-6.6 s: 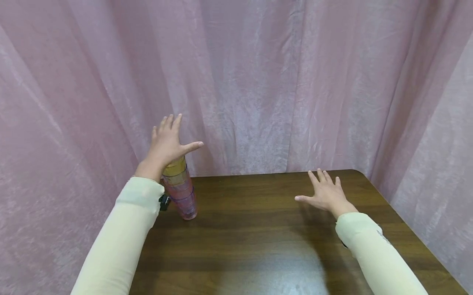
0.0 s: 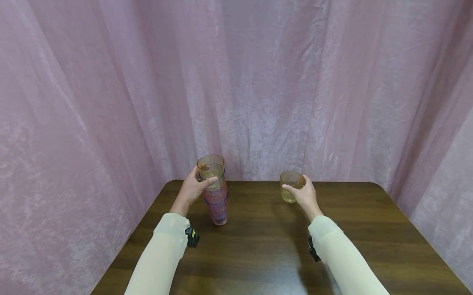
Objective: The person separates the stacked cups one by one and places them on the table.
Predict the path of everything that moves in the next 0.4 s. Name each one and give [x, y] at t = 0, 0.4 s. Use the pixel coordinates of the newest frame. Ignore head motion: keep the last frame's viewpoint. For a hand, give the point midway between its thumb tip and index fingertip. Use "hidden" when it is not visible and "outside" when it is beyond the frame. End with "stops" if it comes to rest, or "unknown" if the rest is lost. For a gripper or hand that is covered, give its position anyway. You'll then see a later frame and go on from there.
yellow plastic cup: [290, 186] [291, 196]

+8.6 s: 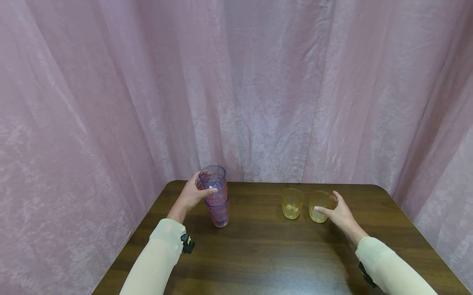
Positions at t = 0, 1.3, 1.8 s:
right hand: [323, 198] [292, 163] [264, 164]

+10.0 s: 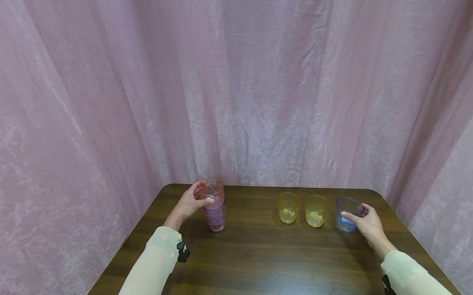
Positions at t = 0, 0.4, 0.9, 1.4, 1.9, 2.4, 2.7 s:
right hand: [349, 208] [350, 208] [350, 208] [353, 198] [348, 188] [335, 178] [317, 172]

